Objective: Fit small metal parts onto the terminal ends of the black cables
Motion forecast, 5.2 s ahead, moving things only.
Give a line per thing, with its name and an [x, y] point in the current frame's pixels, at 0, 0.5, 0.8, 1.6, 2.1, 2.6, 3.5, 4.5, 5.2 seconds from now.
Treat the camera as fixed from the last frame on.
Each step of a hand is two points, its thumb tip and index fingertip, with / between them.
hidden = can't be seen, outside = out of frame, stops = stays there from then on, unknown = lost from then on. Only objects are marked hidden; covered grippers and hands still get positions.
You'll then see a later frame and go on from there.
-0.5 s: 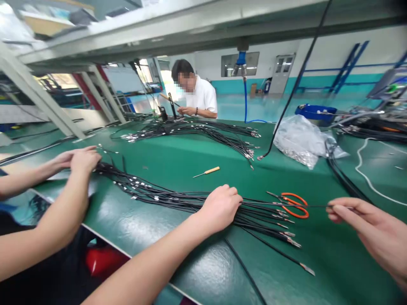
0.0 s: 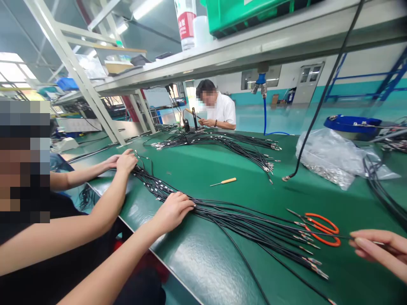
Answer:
black cable with metal terminal: [342, 236] [309, 238] [309, 231] [321, 234] [322, 231] [321, 240] [320, 236] [320, 238] [319, 234]
left hand: [192, 207]/[196, 207] [179, 204]/[183, 203] [234, 219]/[240, 214] [315, 235]/[327, 240] [317, 232]/[323, 236] [319, 243]/[322, 225] [319, 239]/[324, 217] [318, 236]/[319, 215] [315, 235]/[321, 238]

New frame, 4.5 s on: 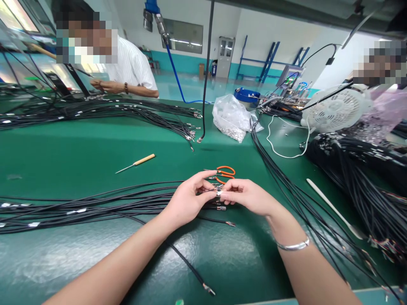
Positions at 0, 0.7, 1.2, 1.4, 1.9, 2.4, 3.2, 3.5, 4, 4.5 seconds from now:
black cable with metal terminal: [218, 193] [216, 191] [217, 190] [217, 190] [216, 190] [218, 188] [228, 205] [227, 199] [225, 195] [223, 193]
left hand: [216, 192]/[217, 174] [214, 192]/[218, 193] [213, 191]/[217, 193] [213, 192]/[217, 192] [213, 192]/[215, 193] [215, 192]/[219, 191] [224, 207]/[233, 205] [223, 202]/[229, 202] [220, 198]/[227, 194] [222, 195]/[222, 195]
right hand: [222, 195]/[223, 198] [222, 191]/[220, 195] [221, 190]/[220, 194] [222, 190]/[220, 194] [221, 190]/[221, 195] [226, 197]/[225, 200] [236, 205]/[234, 205] [235, 203]/[233, 196] [232, 196]/[230, 189] [229, 195]/[229, 194]

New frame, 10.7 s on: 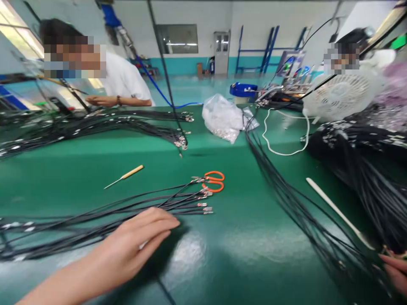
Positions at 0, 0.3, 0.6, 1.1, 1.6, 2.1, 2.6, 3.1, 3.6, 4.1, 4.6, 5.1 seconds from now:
black cable with metal terminal: hidden hidden [180, 207] [189, 203] [190, 207] [188, 209] [195, 209] [193, 210] stops
left hand: [160, 240]/[181, 231] outside/[166, 297] [168, 211]/[175, 213] [181, 212]/[189, 205] [183, 217]/[193, 205] [180, 217]/[184, 198] [189, 214]/[197, 209] [188, 216]/[196, 209] [188, 217]/[194, 215] [186, 216]/[193, 213] [186, 215]/[194, 212] [188, 217]/[191, 215]

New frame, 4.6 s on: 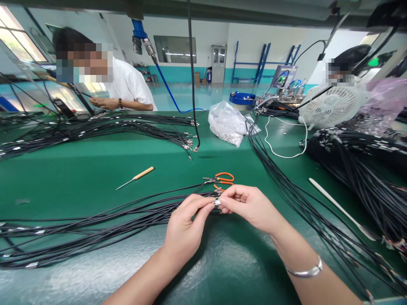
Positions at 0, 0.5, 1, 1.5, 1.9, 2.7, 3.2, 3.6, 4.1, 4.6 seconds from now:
left hand: [211, 207]/[218, 204] [213, 208]/[216, 207] [212, 208]/[216, 209] [212, 209]/[215, 208] [210, 208]/[214, 209] [210, 205]/[213, 203] [213, 207]/[215, 206] [214, 212]/[213, 211] [212, 212]/[213, 215] [212, 208]/[214, 207]

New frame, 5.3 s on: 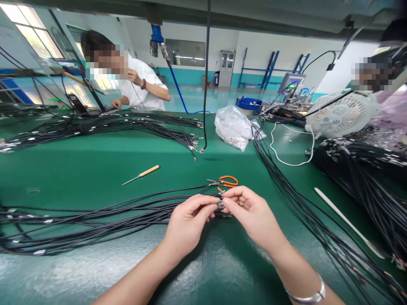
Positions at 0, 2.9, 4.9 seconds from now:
black cable with metal terminal: [220, 203] [270, 118] hidden
left hand: [215, 207]/[220, 204] [273, 104]/[272, 93] [193, 198]/[194, 192]

